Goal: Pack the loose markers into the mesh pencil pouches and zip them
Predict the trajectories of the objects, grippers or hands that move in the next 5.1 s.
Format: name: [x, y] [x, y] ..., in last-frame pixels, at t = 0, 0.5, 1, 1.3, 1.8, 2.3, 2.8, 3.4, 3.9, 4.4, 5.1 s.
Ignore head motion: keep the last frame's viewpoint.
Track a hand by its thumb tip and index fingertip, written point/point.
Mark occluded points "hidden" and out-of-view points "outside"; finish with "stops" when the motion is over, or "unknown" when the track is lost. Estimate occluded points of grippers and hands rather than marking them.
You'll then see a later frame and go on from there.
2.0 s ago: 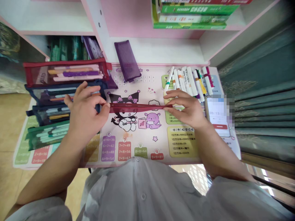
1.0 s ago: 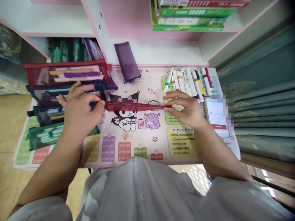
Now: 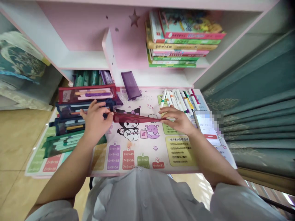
red mesh pencil pouch: [137, 118] [133, 142] [135, 134] [134, 131] [135, 129] stops
white marker with green band: [163, 99] [163, 99] [163, 99] [163, 99] [163, 99] [158, 97] [130, 116] [129, 120] [131, 124] stops
left hand: [111, 112]/[110, 116] [133, 131]/[127, 138] [128, 124]/[128, 130] [129, 123]/[128, 130] [128, 120]/[127, 127] stops
right hand: [161, 122]/[162, 121] [151, 121]/[151, 118] [136, 107]/[137, 100] [134, 117]/[137, 113] [161, 98]/[166, 99] [156, 102]/[158, 102] [136, 121]/[141, 126] [131, 126]/[134, 126] [151, 102]/[151, 104] [167, 103]/[172, 100] [158, 105]/[160, 103]

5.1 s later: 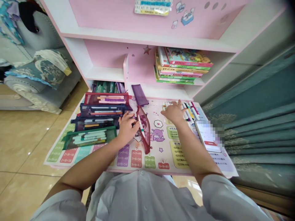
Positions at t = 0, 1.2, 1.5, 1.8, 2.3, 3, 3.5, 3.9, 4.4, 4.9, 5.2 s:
white marker: hidden hidden hidden hidden hidden [161, 108] [149, 118] [143, 122] [142, 125] stops
right hand: [163, 112]/[165, 111] [139, 124]/[141, 125] [151, 109]/[152, 111] [157, 113]/[164, 109] [161, 111]/[168, 107] [160, 110]/[162, 109] [147, 116]/[149, 119] [141, 120]/[144, 124] [140, 124]/[143, 125] [146, 117]/[147, 118] [157, 108]/[160, 109]

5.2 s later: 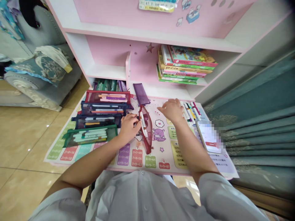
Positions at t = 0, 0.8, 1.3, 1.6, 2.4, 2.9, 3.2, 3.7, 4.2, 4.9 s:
white marker: hidden hidden [162, 107] [153, 114] [149, 124] [148, 125] stops
right hand: [158, 108]/[162, 108] [167, 111]/[170, 109] [162, 110]/[162, 112] [153, 114]/[153, 117] [146, 123]/[150, 126] [145, 123]/[147, 124] [146, 123]/[147, 124] [148, 116]/[151, 118] [172, 110]/[176, 107] [171, 112]/[175, 109]

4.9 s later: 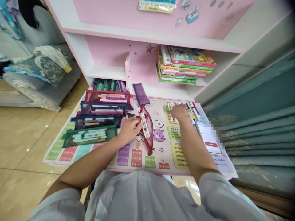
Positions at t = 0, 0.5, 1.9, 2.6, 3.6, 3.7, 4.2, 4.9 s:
white marker: hidden [161, 109] [145, 124] [144, 124] [145, 125] [145, 125] [145, 125] hidden
white marker: hidden hidden hidden hidden hidden hidden [166, 108] [150, 116]
right hand: [171, 112]/[175, 109] [161, 109]/[161, 112] [142, 124]/[145, 126] [142, 123]/[144, 126] unknown

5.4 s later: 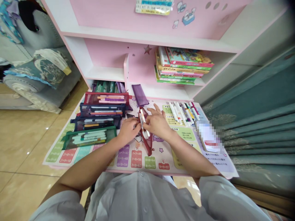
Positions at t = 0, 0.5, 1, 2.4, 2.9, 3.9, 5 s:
white marker: hidden hidden hidden [158, 108] [150, 116] [144, 124] [145, 125]
right hand: [144, 124]/[147, 126] [142, 124]/[142, 123] [157, 109]/[158, 111] [158, 113]/[160, 114] [150, 119]/[152, 121] [142, 126]/[145, 127] [173, 111]/[179, 107]

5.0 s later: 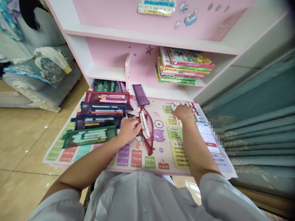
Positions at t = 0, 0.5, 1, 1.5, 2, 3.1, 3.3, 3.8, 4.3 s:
white marker: hidden [173, 113] [165, 113] [152, 114] [148, 122] [146, 125] stops
right hand: [173, 112]/[179, 107] [173, 113]/[176, 109] [163, 111]/[164, 113] [153, 115]/[155, 117] [148, 123]/[150, 125] [172, 109]/[176, 107] [178, 112]/[184, 108] [176, 113]/[180, 110] [169, 110]/[173, 108]

